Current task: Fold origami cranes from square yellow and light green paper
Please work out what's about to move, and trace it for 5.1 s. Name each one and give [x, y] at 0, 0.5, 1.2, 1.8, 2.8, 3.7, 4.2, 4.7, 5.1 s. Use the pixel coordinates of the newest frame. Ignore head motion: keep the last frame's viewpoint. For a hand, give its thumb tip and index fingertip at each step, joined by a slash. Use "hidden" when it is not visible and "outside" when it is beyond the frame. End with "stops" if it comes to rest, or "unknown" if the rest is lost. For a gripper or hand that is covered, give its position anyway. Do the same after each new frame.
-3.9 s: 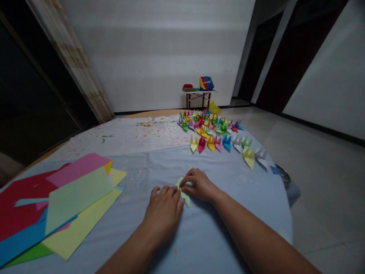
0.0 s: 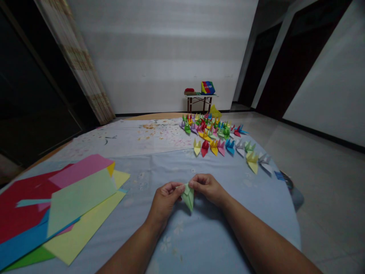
left hand: [186, 187]/[185, 186] [186, 186]/[185, 188] [180, 183]/[186, 185] [183, 185]/[187, 182] [196, 201]/[190, 188] [187, 196]/[191, 189] [186, 198]/[190, 190] [187, 197]/[190, 190] [190, 196]/[191, 190]
right hand: [190, 184]/[191, 188] [185, 187]/[187, 190] [191, 184]/[188, 189] [190, 191]/[187, 177] [194, 189]/[188, 188] [194, 189]/[195, 195] stops

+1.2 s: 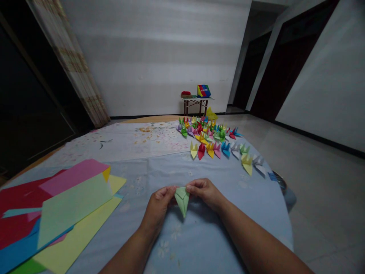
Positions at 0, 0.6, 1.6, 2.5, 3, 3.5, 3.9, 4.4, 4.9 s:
left hand: [178, 187]/[184, 188] [180, 189]/[184, 186] [194, 204]/[187, 191] [184, 200]/[188, 192] [183, 201]/[187, 194] [185, 200]/[188, 194] [187, 199]/[188, 193] [186, 195]/[187, 193] [183, 194]/[183, 191]
right hand: [188, 187]/[186, 192] [187, 194]/[184, 181] [191, 193]/[186, 191] [191, 193]/[192, 198] [190, 192]/[193, 199] [190, 191]/[192, 198] [190, 190]/[193, 198] [191, 185]/[191, 196] [184, 188]/[183, 185]

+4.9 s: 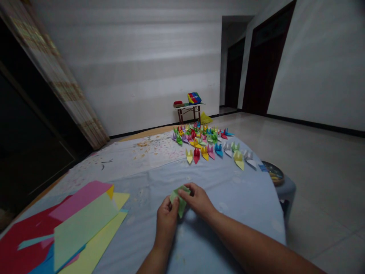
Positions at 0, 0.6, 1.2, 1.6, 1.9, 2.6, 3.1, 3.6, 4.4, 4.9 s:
light green folded origami paper: [181, 200] [174, 197] [173, 196] [174, 196] [175, 195] [177, 195] [177, 194] [177, 192] [183, 198] [182, 203]
left hand: [180, 197]/[181, 195] [172, 195]/[172, 193] [171, 194]/[169, 189] [171, 195]/[168, 189] [171, 195]/[169, 189] [170, 195]/[172, 189] [173, 196]/[172, 189] [173, 194]/[173, 187] [184, 201]/[175, 187] [180, 197]/[178, 194]
right hand: [181, 192]/[181, 189] [184, 192]/[182, 189] [183, 199]/[179, 197] [183, 197]/[180, 197] [183, 197]/[181, 196] [185, 198]/[185, 196] [184, 196]/[181, 195] [184, 197]/[184, 197] [185, 185]/[189, 189] [184, 189]/[185, 188]

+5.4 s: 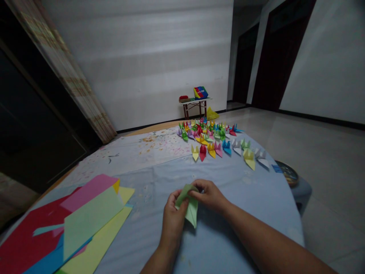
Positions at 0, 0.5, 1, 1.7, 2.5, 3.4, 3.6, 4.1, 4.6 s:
light green folded origami paper: [189, 204] [182, 201] [181, 202] [184, 206] [187, 209] stops
left hand: [191, 197]/[185, 192] [183, 193]/[182, 191] [180, 193]/[182, 194] [187, 195]/[186, 193] [194, 201]/[191, 195] [194, 203]/[191, 196] [195, 204]/[191, 196] stops
right hand: [191, 193]/[190, 195] [190, 187]/[189, 191] [187, 193]/[188, 194] [187, 200]/[190, 192] [189, 191]/[190, 193] [190, 189]/[190, 194] stops

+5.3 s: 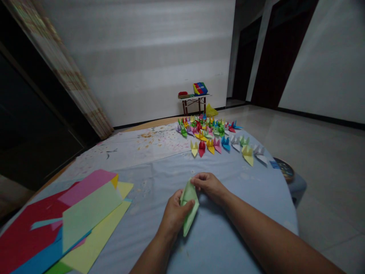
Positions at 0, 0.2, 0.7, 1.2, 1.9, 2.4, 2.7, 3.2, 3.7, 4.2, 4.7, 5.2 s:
light green folded origami paper: [190, 205] [190, 204] [184, 200] [185, 194] [188, 194] [188, 197] [188, 200] [188, 200] [188, 198] stops
left hand: [196, 201]/[193, 194] [197, 200]/[194, 192] [191, 195]/[186, 187] [184, 188]/[186, 186] [186, 189]/[187, 185] [186, 193]/[186, 188] [184, 197]/[181, 191] [188, 204]/[190, 201] [189, 212]/[194, 200] stops
right hand: [190, 180]/[192, 184] [190, 179]/[193, 183] [186, 189]/[189, 192] [188, 185]/[191, 189] [191, 185]/[193, 187] [191, 185]/[192, 188] [190, 190]/[191, 191] [190, 193]/[190, 187] [191, 193]/[190, 193] [192, 193]/[186, 184] [190, 192]/[186, 186] [188, 190]/[184, 183]

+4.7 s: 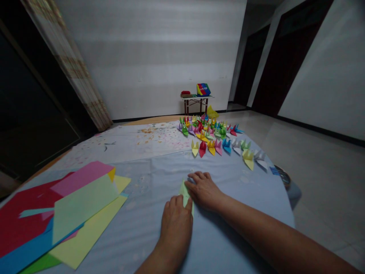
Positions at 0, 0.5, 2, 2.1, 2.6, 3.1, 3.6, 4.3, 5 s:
left hand: [187, 212]/[192, 201] [186, 211]/[192, 201] [187, 212]/[191, 200] [187, 213]/[191, 200] [187, 213]/[191, 198] [187, 212]/[191, 200] [187, 213]/[192, 199] [174, 225]/[184, 203] [175, 232]/[189, 211]
right hand: [189, 191]/[186, 185] [187, 189]/[183, 181] [181, 189]/[184, 176] [181, 188]/[183, 176] [179, 188]/[183, 176] [183, 178]/[185, 174] [185, 182]/[186, 176] [184, 191]/[186, 181] [183, 192]/[186, 182]

